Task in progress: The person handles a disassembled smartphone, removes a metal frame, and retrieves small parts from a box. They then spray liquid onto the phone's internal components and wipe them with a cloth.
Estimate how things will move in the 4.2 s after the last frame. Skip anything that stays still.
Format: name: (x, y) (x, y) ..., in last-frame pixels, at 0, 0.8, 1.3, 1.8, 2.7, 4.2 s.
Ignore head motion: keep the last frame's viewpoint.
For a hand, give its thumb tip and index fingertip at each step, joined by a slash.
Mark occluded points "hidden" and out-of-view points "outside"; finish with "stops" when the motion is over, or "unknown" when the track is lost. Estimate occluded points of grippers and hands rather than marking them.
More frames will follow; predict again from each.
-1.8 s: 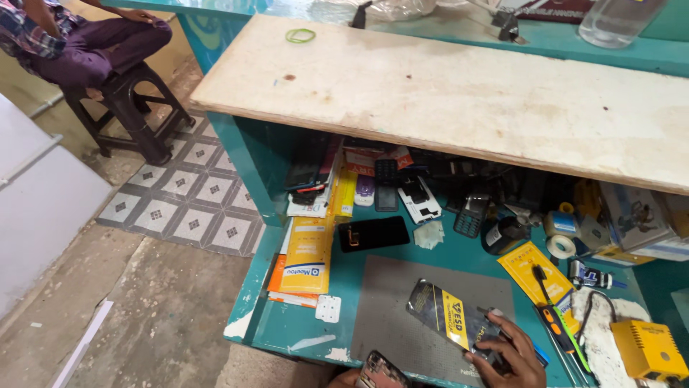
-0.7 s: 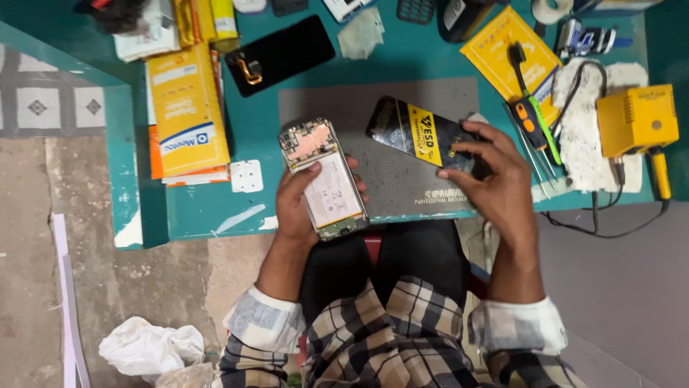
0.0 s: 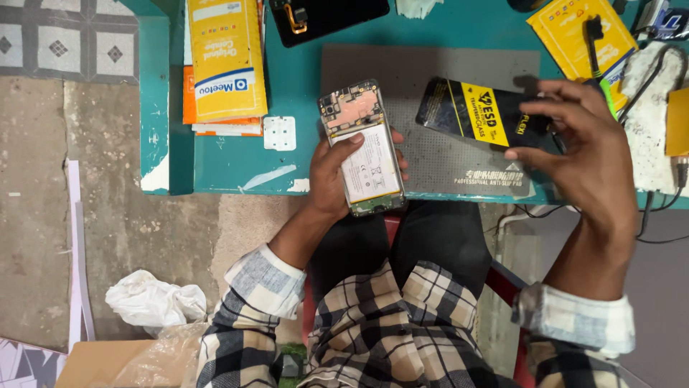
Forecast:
opened smartphone with white battery: (362, 148) (365, 148) (367, 140) (374, 136) (379, 150) (381, 142)
black and yellow ESD tempered glass card: (487, 115) (439, 89) (442, 106) (488, 116) (465, 171) (516, 150)
left hand: (356, 136)/(382, 121) (361, 139)/(391, 128) (370, 129)/(392, 117) (375, 127)/(390, 111) (383, 140)/(390, 112) (367, 121)/(396, 110)
right hand: (510, 155)/(526, 111) (474, 74)/(464, 57) (460, 123)/(475, 106) (424, 140)/(447, 127) (413, 155)/(430, 147) (430, 136)/(445, 124)

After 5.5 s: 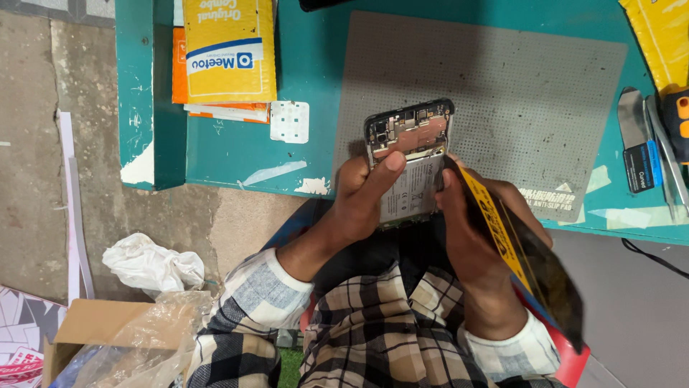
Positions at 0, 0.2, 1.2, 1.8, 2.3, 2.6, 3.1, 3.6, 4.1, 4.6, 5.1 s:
opened smartphone with white battery: (409, 165) (411, 169) (399, 169) (392, 158) (389, 154) (389, 153) (390, 155) (397, 159) (393, 158) (389, 157) (386, 149)
black and yellow ESD tempered glass card: (517, 248) (534, 254) (560, 201) (550, 222) (542, 249) (538, 249) (534, 244) (524, 237) (518, 212) (524, 213) (501, 197)
left hand: (396, 159)/(424, 148) (395, 162)/(425, 147) (378, 149)/(424, 120) (361, 131)/(415, 120) (357, 124)/(414, 131) (356, 121)/(415, 128) (359, 132)/(420, 126) (371, 147)/(418, 134) (366, 138)/(418, 134) (361, 134)/(416, 133) (356, 124)/(409, 121)
right hand: (447, 176)/(461, 166) (454, 176)/(466, 175) (445, 182)/(460, 172) (453, 198)/(485, 190) (462, 226)/(495, 215) (462, 222)/(496, 214) (459, 217)/(484, 215) (444, 204)/(463, 201) (438, 188)/(454, 180) (437, 199)/(460, 193) (430, 189)/(457, 177)

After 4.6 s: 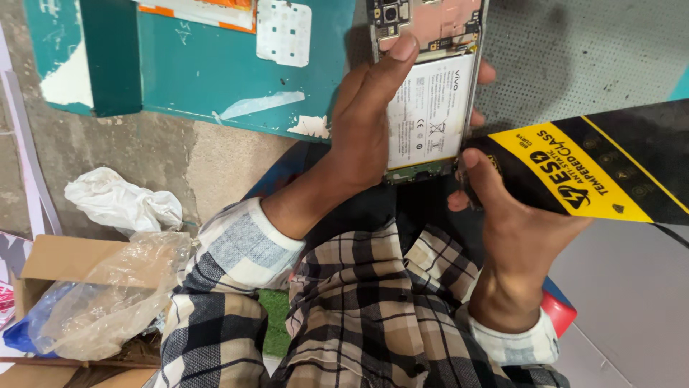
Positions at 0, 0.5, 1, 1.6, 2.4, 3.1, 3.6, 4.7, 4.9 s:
black and yellow ESD tempered glass card: (592, 165) (572, 142) (575, 122) (599, 89) (589, 146) (599, 147) (607, 147) (630, 73) (632, 71)
left hand: (397, 44)/(464, 53) (388, 33)/(457, 35) (370, 28)/(454, 34) (359, 17)/(465, 52) (361, 39)/(477, 25) (354, 34)/(476, 26) (346, 21)/(469, 21) (351, 8)/(465, 22) (356, 7)/(462, 17)
right hand: (477, 145)/(506, 138) (473, 130)/(511, 115) (471, 117)/(503, 109) (475, 87)/(506, 76) (482, 107)/(516, 96) (488, 108)/(515, 100) (485, 123)/(517, 118) (492, 104)/(549, 67) (489, 101)/(532, 72)

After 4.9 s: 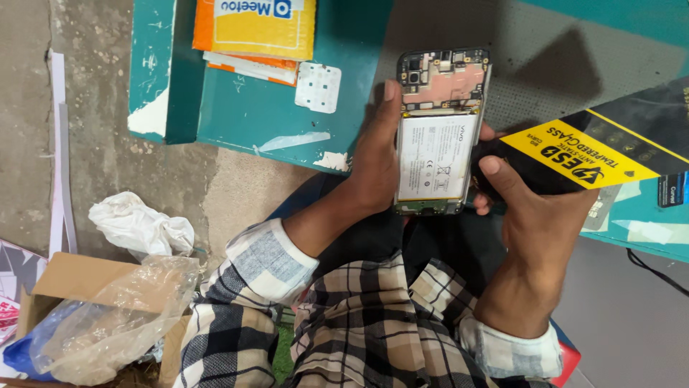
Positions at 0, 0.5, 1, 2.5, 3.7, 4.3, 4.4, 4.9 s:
opened smartphone with white battery: (439, 133) (439, 132) (439, 132) (434, 126) (434, 126) (421, 144) (416, 147) (428, 132)
black and yellow ESD tempered glass card: (601, 143) (578, 167) (571, 193) (575, 188) (614, 100) (666, 134) (664, 104) (664, 104)
left hand: (385, 83)/(466, 93) (389, 87)/(467, 92) (389, 92)/(469, 83) (381, 78)/(463, 75) (379, 78)/(465, 82) (448, 149)/(443, 91) (445, 148)/(442, 102) (453, 114)/(451, 86)
right hand: (488, 157)/(523, 136) (485, 152)/(510, 152) (476, 156)/(500, 148) (471, 163)/(490, 161) (495, 129)/(516, 117) (676, 160)/outside outside unknown

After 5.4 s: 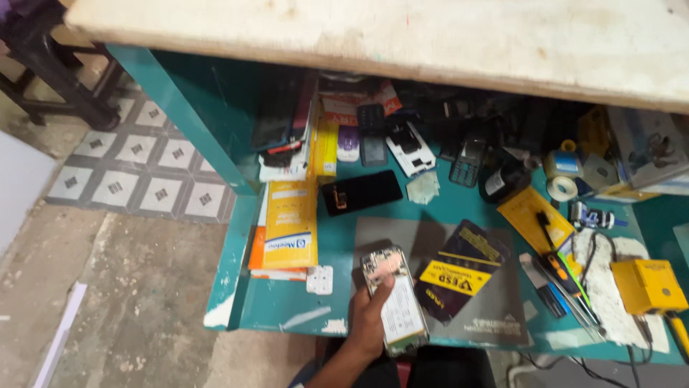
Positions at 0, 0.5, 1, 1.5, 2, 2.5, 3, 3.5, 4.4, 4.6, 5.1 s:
opened smartphone with white battery: (394, 301) (393, 286) (391, 286) (396, 283) (389, 286) (393, 286) (393, 285) (391, 287) (401, 286) stops
black and yellow ESD tempered glass card: (459, 271) (459, 271) (459, 271) (459, 271) (459, 271) (459, 271) (459, 271) (452, 240) (458, 258) (472, 289) (471, 295)
clear spray bottle with white nozzle: hidden (557, 381) (451, 366) (445, 343) (477, 308) (546, 249) (531, 229) (500, 230) stops
left hand: (388, 278)/(403, 274) (369, 262)/(399, 255) (369, 262)/(404, 263) (371, 263)/(407, 262) (349, 261)/(401, 257) (353, 263)/(407, 262) (353, 263)/(406, 261) (348, 263)/(404, 261) (364, 268)/(412, 263) (365, 271)/(409, 261) (365, 273)/(411, 270)
right hand: (540, 145)/(608, 84) outside/(589, 314) (431, 348)/(427, 285) (420, 328)/(421, 271) (486, 297)/(514, 255) (578, 228)/(580, 227) (545, 231)/(566, 225) (442, 286)/(461, 268) (468, 297)/(484, 280) (456, 307)/(475, 306) (441, 306)/(447, 310)

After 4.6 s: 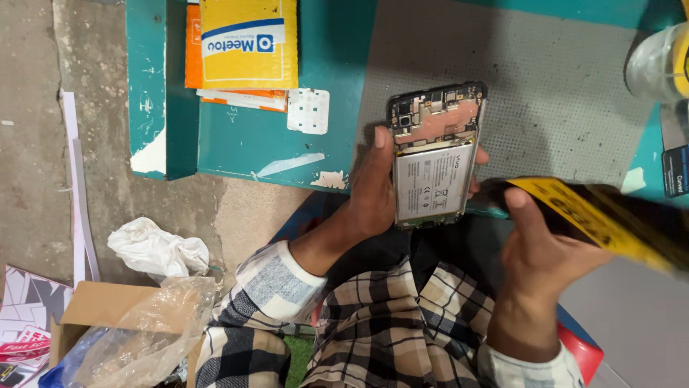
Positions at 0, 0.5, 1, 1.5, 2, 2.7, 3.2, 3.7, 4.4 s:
opened smartphone with white battery: (434, 157) (437, 154) (433, 154) (434, 152) (423, 151) (413, 145) (410, 147) (412, 153) (420, 152)
black and yellow ESD tempered glass card: (603, 219) (588, 247) (561, 272) (568, 196) (555, 171) (541, 169) (546, 155) (538, 165) (550, 172)
left hand: (373, 132)/(462, 108) (375, 133)/(461, 124) (375, 135)/(458, 121) (376, 126)/(455, 115) (369, 114)/(448, 102) (359, 109)/(433, 111) (361, 104)/(432, 121) (362, 128)/(437, 114) (363, 123)/(444, 115)
right hand: (519, 185)/(552, 188) (494, 181)/(502, 187) (476, 186)/(488, 182) (471, 175)/(495, 164) (456, 166)/(471, 173) (456, 186)/(477, 174) (455, 192)/(474, 169) (445, 186)/(459, 189) (453, 187)/(465, 188)

